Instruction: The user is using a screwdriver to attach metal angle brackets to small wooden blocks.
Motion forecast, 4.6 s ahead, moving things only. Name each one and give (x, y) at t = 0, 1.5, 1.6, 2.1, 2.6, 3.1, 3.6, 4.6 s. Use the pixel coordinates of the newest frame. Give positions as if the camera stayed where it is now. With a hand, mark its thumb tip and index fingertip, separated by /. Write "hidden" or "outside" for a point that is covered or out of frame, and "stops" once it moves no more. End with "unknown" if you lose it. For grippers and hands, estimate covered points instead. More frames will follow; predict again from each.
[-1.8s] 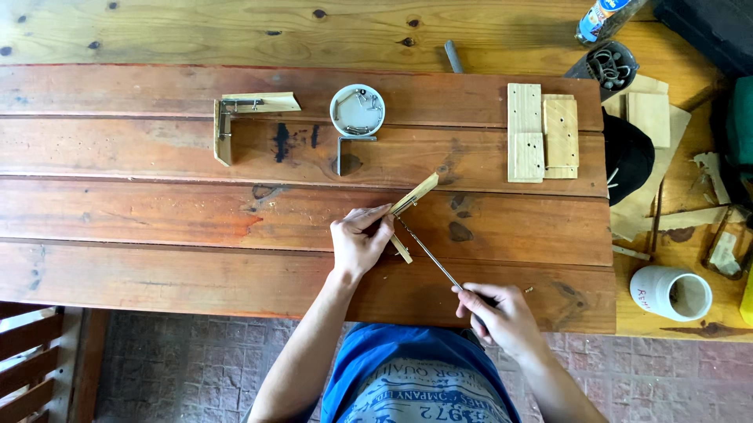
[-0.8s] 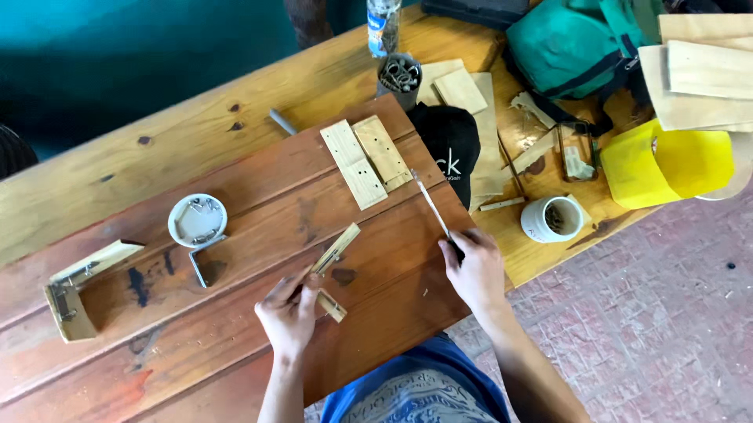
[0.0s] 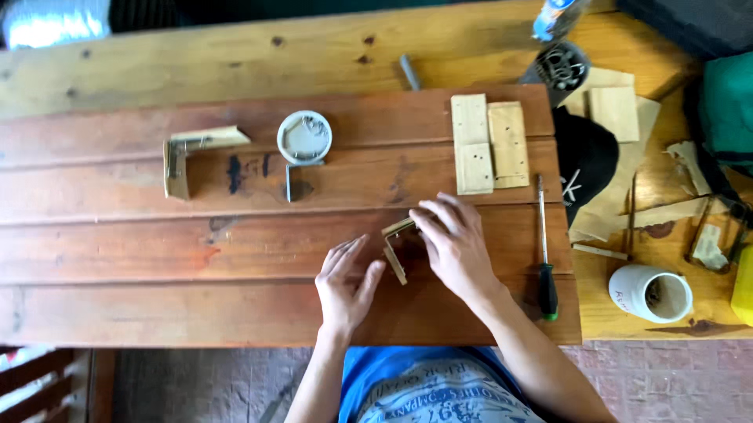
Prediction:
L-shaped wooden assembly with metal bracket: (397, 233) (306, 252) (288, 246) (212, 245) (213, 247) (252, 234) (244, 137) (250, 132)
left hand: (380, 261)/(365, 238) (262, 267)/(260, 261) (243, 259)/(242, 250) (164, 271)/(174, 261) (185, 264)/(191, 252) (195, 229)/(189, 202) (162, 188)/(140, 171) (196, 196)/(165, 171)
right hand: (421, 231)/(410, 215) (314, 261)/(321, 256) (297, 255)/(305, 249) (231, 254)/(235, 245) (242, 244)/(243, 241) (251, 240)/(259, 222) (242, 148)/(257, 129) (248, 138)/(257, 123)

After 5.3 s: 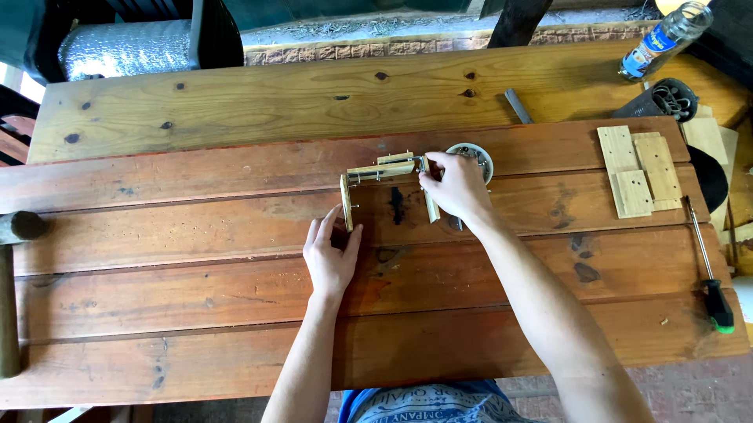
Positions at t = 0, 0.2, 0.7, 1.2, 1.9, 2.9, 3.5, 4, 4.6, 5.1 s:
small wooden block with holes: (632, 194) (632, 194) (632, 194) (632, 194) (632, 194) (632, 194) (632, 194) (632, 194) (632, 194) (609, 183)
left hand: (358, 226)/(340, 205) (359, 227)/(340, 207) (361, 229)/(344, 208) (359, 229)/(344, 207) (358, 231)/(344, 208) (358, 233)/(343, 205) (428, 288)/(422, 262) (552, 296)/(554, 276) (640, 210)/(623, 183) (631, 202)/(587, 164)
right hand: (421, 176)/(423, 159) (419, 177)/(421, 160) (420, 177)/(421, 160) (419, 179)/(422, 162) (417, 180)/(420, 163) (418, 180)/(420, 161) (479, 268)/(479, 251) (574, 284)/(578, 273) (644, 236)/(657, 218) (637, 241)/(634, 218)

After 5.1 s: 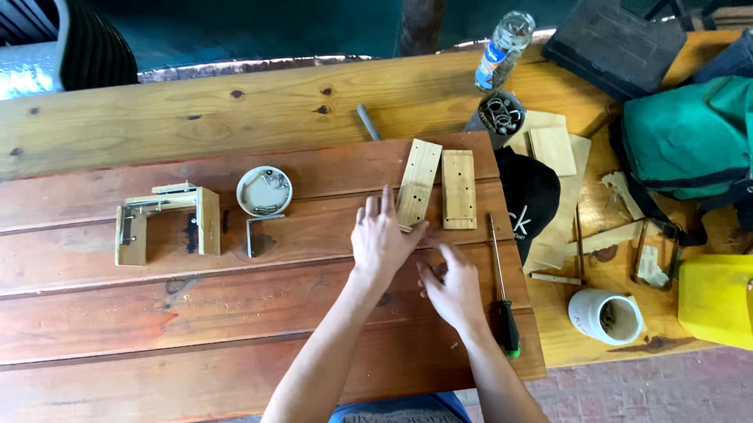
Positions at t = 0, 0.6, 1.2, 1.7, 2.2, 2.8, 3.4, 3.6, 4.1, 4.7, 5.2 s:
small wooden block with holes: (412, 204) (400, 211) (319, 319) (298, 344) (314, 340) (411, 200) (428, 164) stops
long pale wooden plank with holes: (419, 180) (404, 185) (333, 287) (325, 323) (336, 328) (408, 198) (430, 189) stops
left hand: (426, 224)/(386, 185) (406, 234)/(373, 198) (318, 342)/(289, 304) (289, 372)/(273, 323) (294, 369)/(291, 326) (388, 264)/(386, 241) (407, 252)/(405, 234) (360, 267)/(354, 248) (268, 294)/(254, 269) (274, 298)/(264, 271) (276, 304)/(266, 277)
right hand: (419, 266)/(420, 242) (460, 288)/(481, 268) (350, 327)/(346, 297) (321, 356)/(297, 329) (337, 356)/(316, 327) (399, 226)/(428, 201) (407, 193)/(435, 175) (358, 219)/(365, 201) (290, 232)/(286, 211) (295, 236)/(290, 215) (288, 242)/(286, 212)

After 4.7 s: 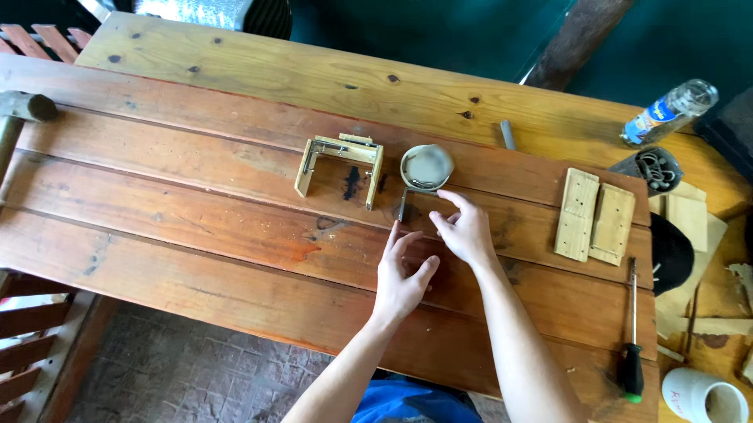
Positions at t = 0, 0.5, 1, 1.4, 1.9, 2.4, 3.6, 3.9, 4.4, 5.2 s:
small wooden block with holes: (580, 192) (580, 192) (580, 192) (580, 192) (580, 192) (580, 192) (580, 192) (588, 191) (540, 273) (471, 290)
metal angle bracket: (407, 190) (405, 191) (405, 192) (404, 195) (407, 200) (432, 215) (502, 241) (502, 241) (495, 240) (485, 239)
left hand: (435, 260)/(422, 235) (434, 266)/(421, 240) (436, 264)/(422, 239) (437, 267)/(423, 243) (437, 258)/(421, 233) (414, 253)/(418, 249) (562, 226)/(572, 204) (575, 216)/(606, 177) (519, 294)/(560, 262) (446, 304)/(453, 275)
right hand: (438, 216)/(438, 196) (438, 218)/(441, 191) (434, 223)/(437, 198) (434, 220)/(437, 195) (433, 217)/(435, 195) (458, 233)/(450, 221) (557, 267)/(561, 256) (565, 266)/(567, 256) (547, 281)/(550, 264) (504, 283)/(508, 272)

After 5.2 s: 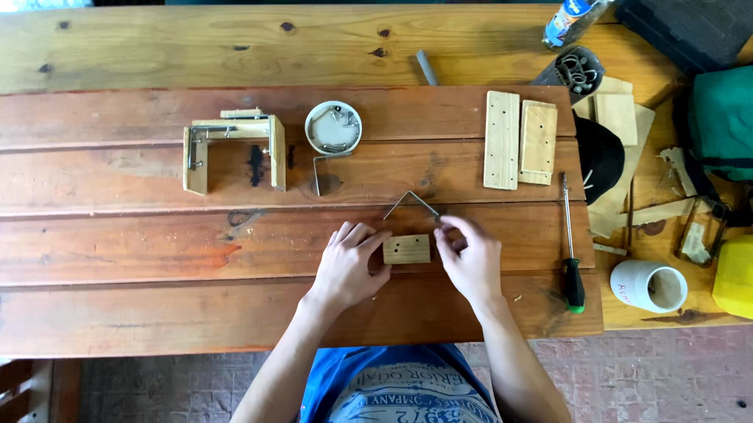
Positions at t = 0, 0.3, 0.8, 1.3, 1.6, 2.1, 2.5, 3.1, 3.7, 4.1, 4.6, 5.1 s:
metal angle bracket: (411, 193) (410, 191) (397, 207) (418, 236) (425, 242) stops
left hand: (387, 268)/(388, 238) (388, 270)/(386, 234) (396, 229)/(396, 212) (389, 236)/(395, 222) (393, 259)/(397, 233) (391, 248)/(399, 237) (390, 248)/(399, 238) (391, 249)/(398, 240) (391, 247)/(399, 237) (388, 245)/(396, 235) (379, 202)/(378, 199) (379, 200)/(379, 202)
right hand: (440, 233)/(441, 220) (435, 214)/(430, 206) (401, 248)/(397, 232) (421, 240)/(413, 231) (426, 249)/(422, 236) (423, 248)/(422, 235) (420, 248)/(423, 235) (425, 247)/(424, 232) (434, 246)/(429, 232) (451, 240)/(443, 225) (399, 167)/(392, 161) (353, 128)/(357, 126)

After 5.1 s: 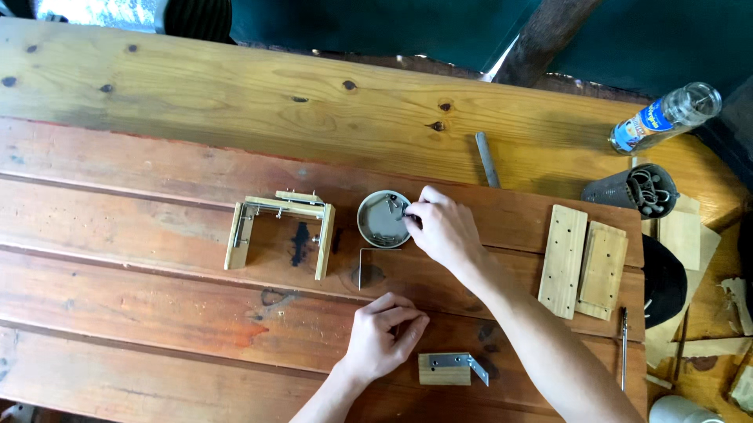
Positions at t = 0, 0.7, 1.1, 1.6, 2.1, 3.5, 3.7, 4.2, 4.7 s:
screwdriver with black and green handle: (624, 378) (624, 378) (624, 378) (624, 378) (624, 378) (624, 378) (616, 390) (609, 405) outside
small wooden block with holes: (444, 369) (451, 371) (450, 366) (452, 368) (452, 368) (512, 384) (532, 376) (492, 350) (428, 338)
metal angle bracket: (468, 358) (472, 358) (461, 351) (468, 357) (467, 354) (524, 365) (545, 359) (508, 342) (448, 332)
left hand: (425, 317)/(424, 317) (443, 349)/(442, 347) (446, 365)/(446, 351) (447, 363)/(447, 353) (446, 361)/(445, 351) (527, 390)/(528, 375) (543, 375)/(538, 382) (502, 358)/(494, 348) (430, 353)/(428, 336)
right hand: (404, 218)/(409, 214) (496, 353)/(499, 359) (476, 379)/(470, 382) (467, 365)/(459, 338) (456, 388)/(478, 332) outside outside outside outside

